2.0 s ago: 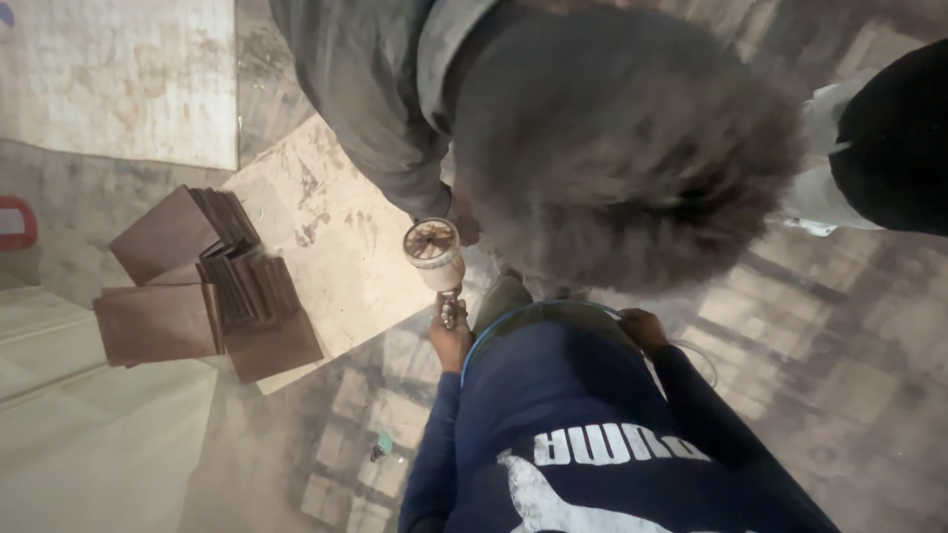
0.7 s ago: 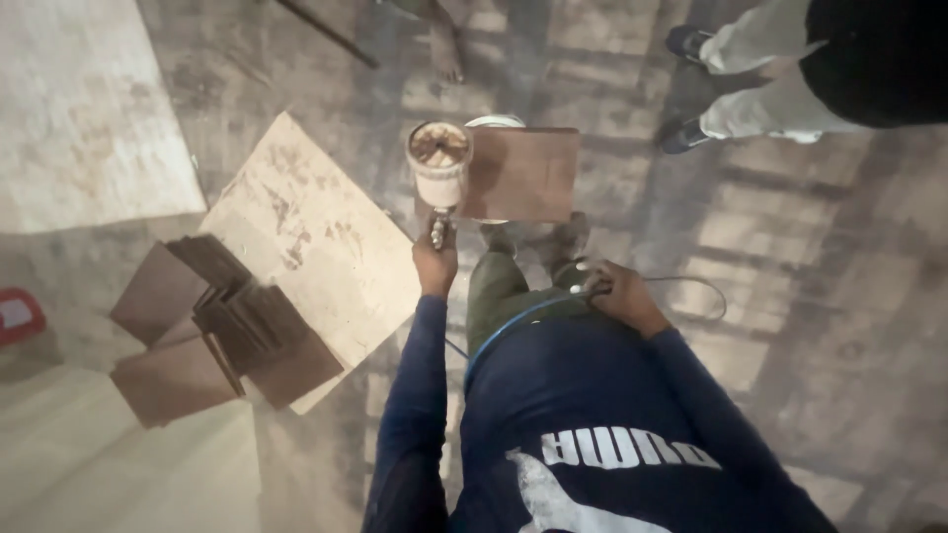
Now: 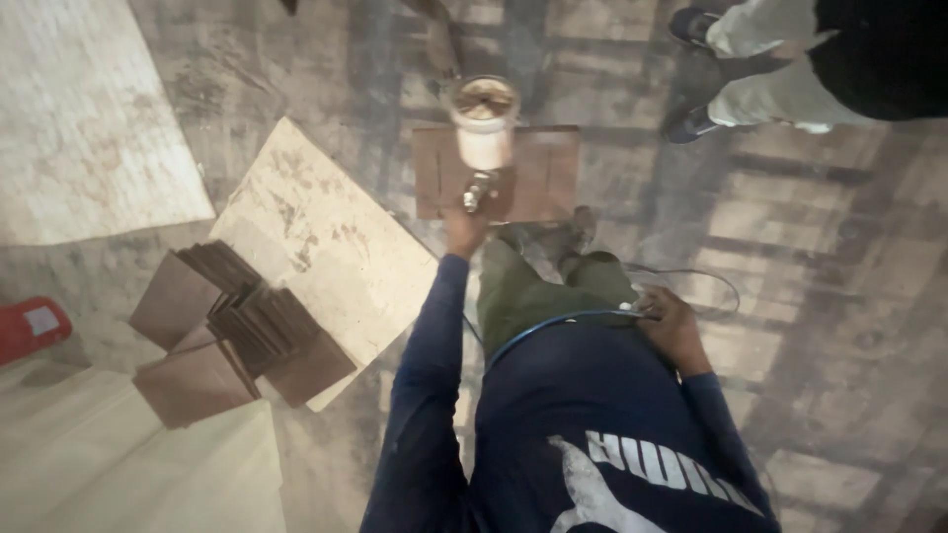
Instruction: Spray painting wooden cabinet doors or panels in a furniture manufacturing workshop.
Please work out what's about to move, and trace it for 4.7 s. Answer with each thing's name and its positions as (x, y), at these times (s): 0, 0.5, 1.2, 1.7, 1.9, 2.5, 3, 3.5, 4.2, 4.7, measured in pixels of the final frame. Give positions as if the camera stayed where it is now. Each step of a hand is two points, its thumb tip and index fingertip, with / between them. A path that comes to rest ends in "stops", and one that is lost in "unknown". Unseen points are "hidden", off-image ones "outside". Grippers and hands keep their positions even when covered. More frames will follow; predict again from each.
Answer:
paint spray gun with cup: (483, 142) (419, 170) (366, 185) (475, 192) (396, 207) (465, 206) (479, 226) (394, 228) (406, 231) (488, 239)
blue air hose: (545, 321) (537, 320) (529, 318) stops
left hand: (488, 198)/(478, 188) (442, 217)/(432, 209) (392, 226)/(376, 217) (483, 245)/(468, 230) (416, 250)/(403, 240) (472, 258)/(465, 247) (483, 273)/(479, 266) (411, 264)/(394, 253) (429, 271)/(415, 262) (490, 286)/(484, 278)
right hand: (640, 319)/(641, 288) (630, 308)/(628, 275) (620, 300)/(616, 269) (610, 294)/(604, 264) (612, 295)/(607, 264) (608, 294)/(602, 263) (606, 294)/(600, 263) (609, 294)/(599, 263) (613, 294)/(604, 263) (604, 293)/(599, 262)

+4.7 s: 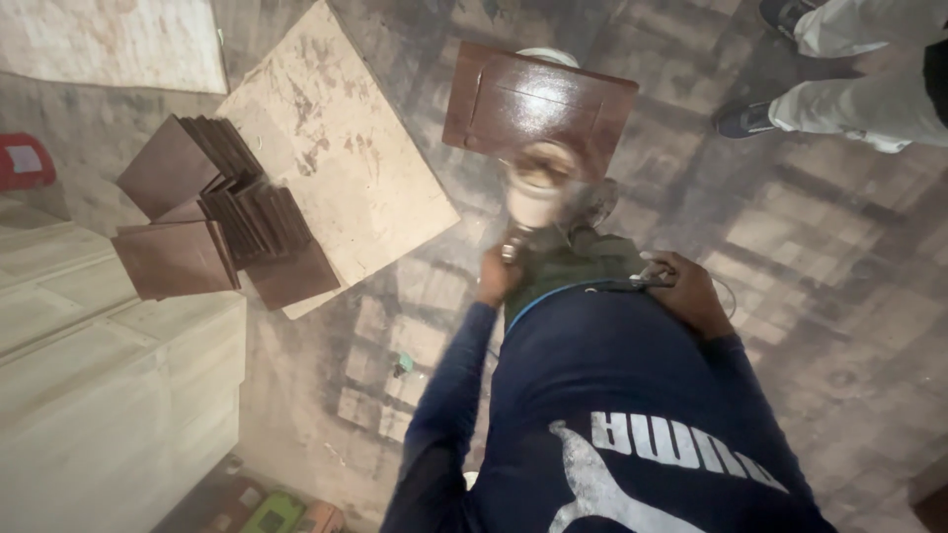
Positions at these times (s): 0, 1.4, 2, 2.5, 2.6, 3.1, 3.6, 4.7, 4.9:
paint spray gun with cup: (535, 198) (485, 231) (481, 228) (458, 231) (455, 225) (477, 121) (562, 84) (447, 104) (410, 103)
blue air hose: (557, 290) (545, 288) (543, 287) (539, 287) (541, 286) (537, 289) (532, 292) (524, 277) (522, 276)
left hand: (524, 248)/(519, 237) (501, 270)/(486, 254) (498, 267)/(484, 251) (485, 268)/(480, 264) (478, 261)/(468, 252) (482, 173)/(467, 154) (544, 147)/(540, 124) (457, 161)/(449, 144) (429, 157)/(414, 135)
right hand: (646, 287)/(648, 254) (613, 276)/(617, 246) (611, 276)/(616, 245) (610, 276)/(614, 243) (611, 276)/(614, 245) (617, 289)/(618, 254) (615, 300)/(621, 264) (607, 285)/(611, 248) (603, 281)/(607, 246)

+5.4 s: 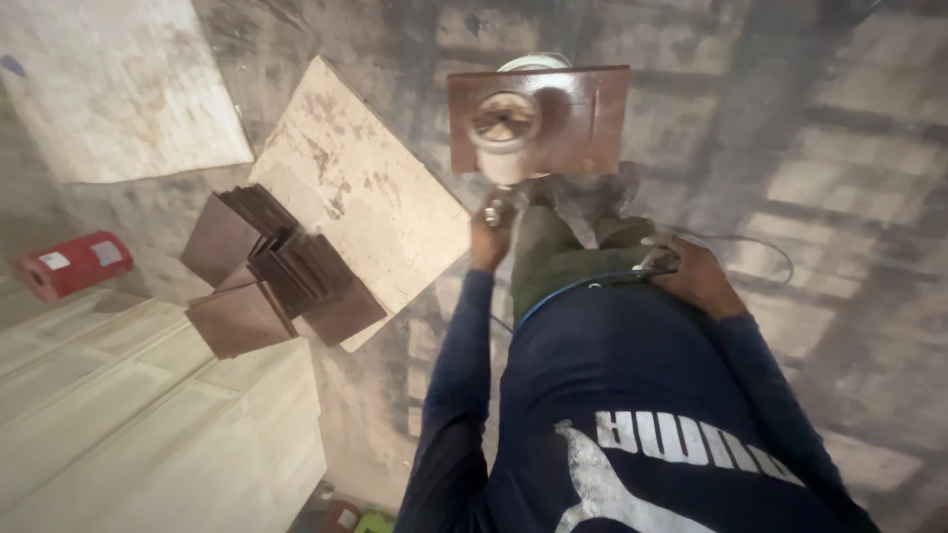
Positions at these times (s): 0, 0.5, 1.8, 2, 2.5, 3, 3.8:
paint spray gun with cup: (502, 154) (528, 170) (419, 189) (476, 189) (667, 213) (650, 237) (639, 228)
blue air hose: (567, 286) (566, 287) (569, 287) (573, 284) (582, 288) (582, 298) (626, 259)
left hand: (512, 207)/(504, 190) (532, 225)/(523, 202) (443, 229)/(422, 215) (489, 237)/(480, 226) (609, 243)/(617, 212) (592, 260)/(607, 231) (596, 262)/(601, 235)
right hand: (650, 277)/(645, 240) (650, 276)/(642, 239) (650, 274)/(645, 237) (653, 273)/(648, 238) (653, 278)/(652, 252) (650, 285)/(643, 261) (636, 251)/(638, 223)

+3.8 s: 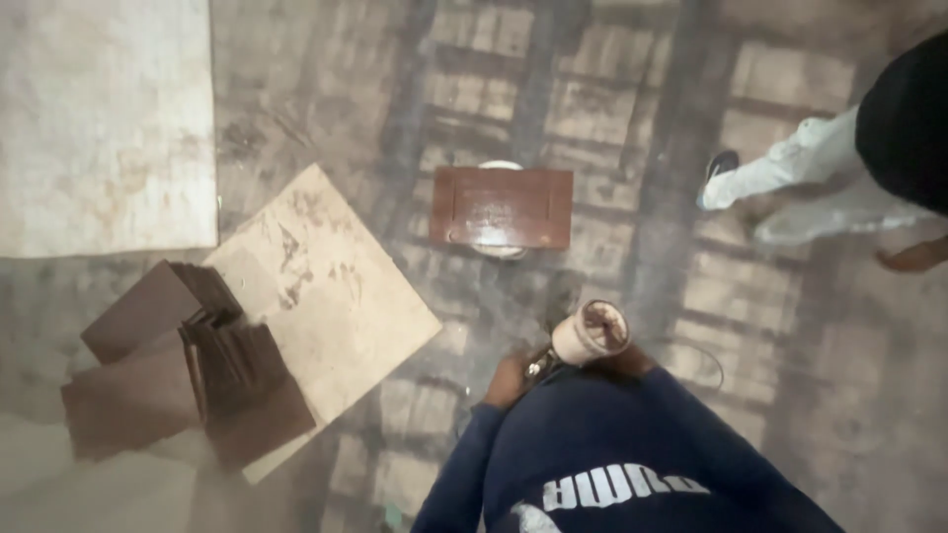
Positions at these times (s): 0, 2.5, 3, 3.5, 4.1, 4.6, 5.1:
paint spray gun with cup: (579, 339) hidden hidden hidden (516, 317) (495, 313) (512, 234)
blue air hose: (570, 370) hidden hidden hidden (554, 363) (542, 375) (561, 393)
right hand: (578, 362)/(578, 339) (621, 376)/(624, 377) (616, 362)/(620, 365) (608, 370)/(610, 370) (621, 365)/(622, 358) (628, 372)/(633, 358) (651, 393)/(655, 363)

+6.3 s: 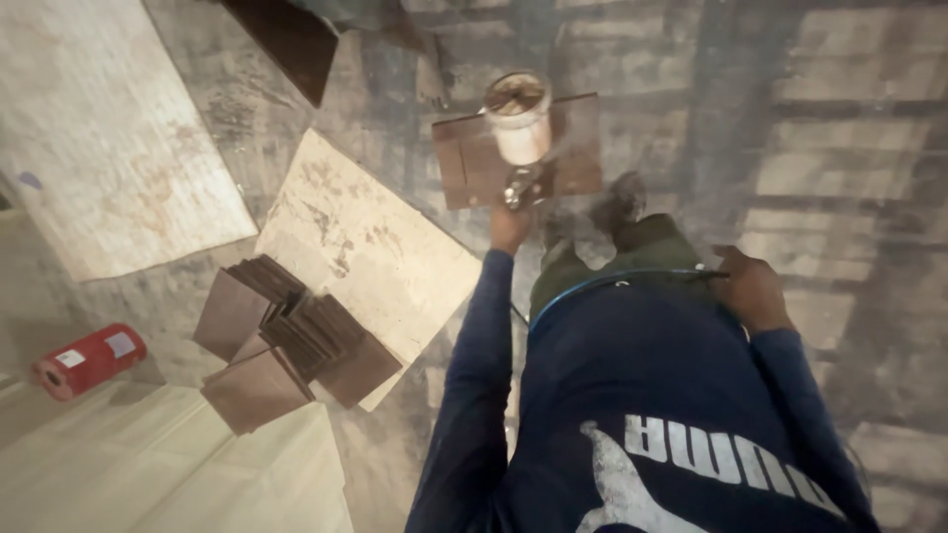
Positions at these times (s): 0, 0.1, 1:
paint spray gun with cup: (520, 136) (474, 151) (445, 181)
left hand: (532, 190)/(522, 180) (496, 199)/(485, 194) (468, 226)/(462, 218)

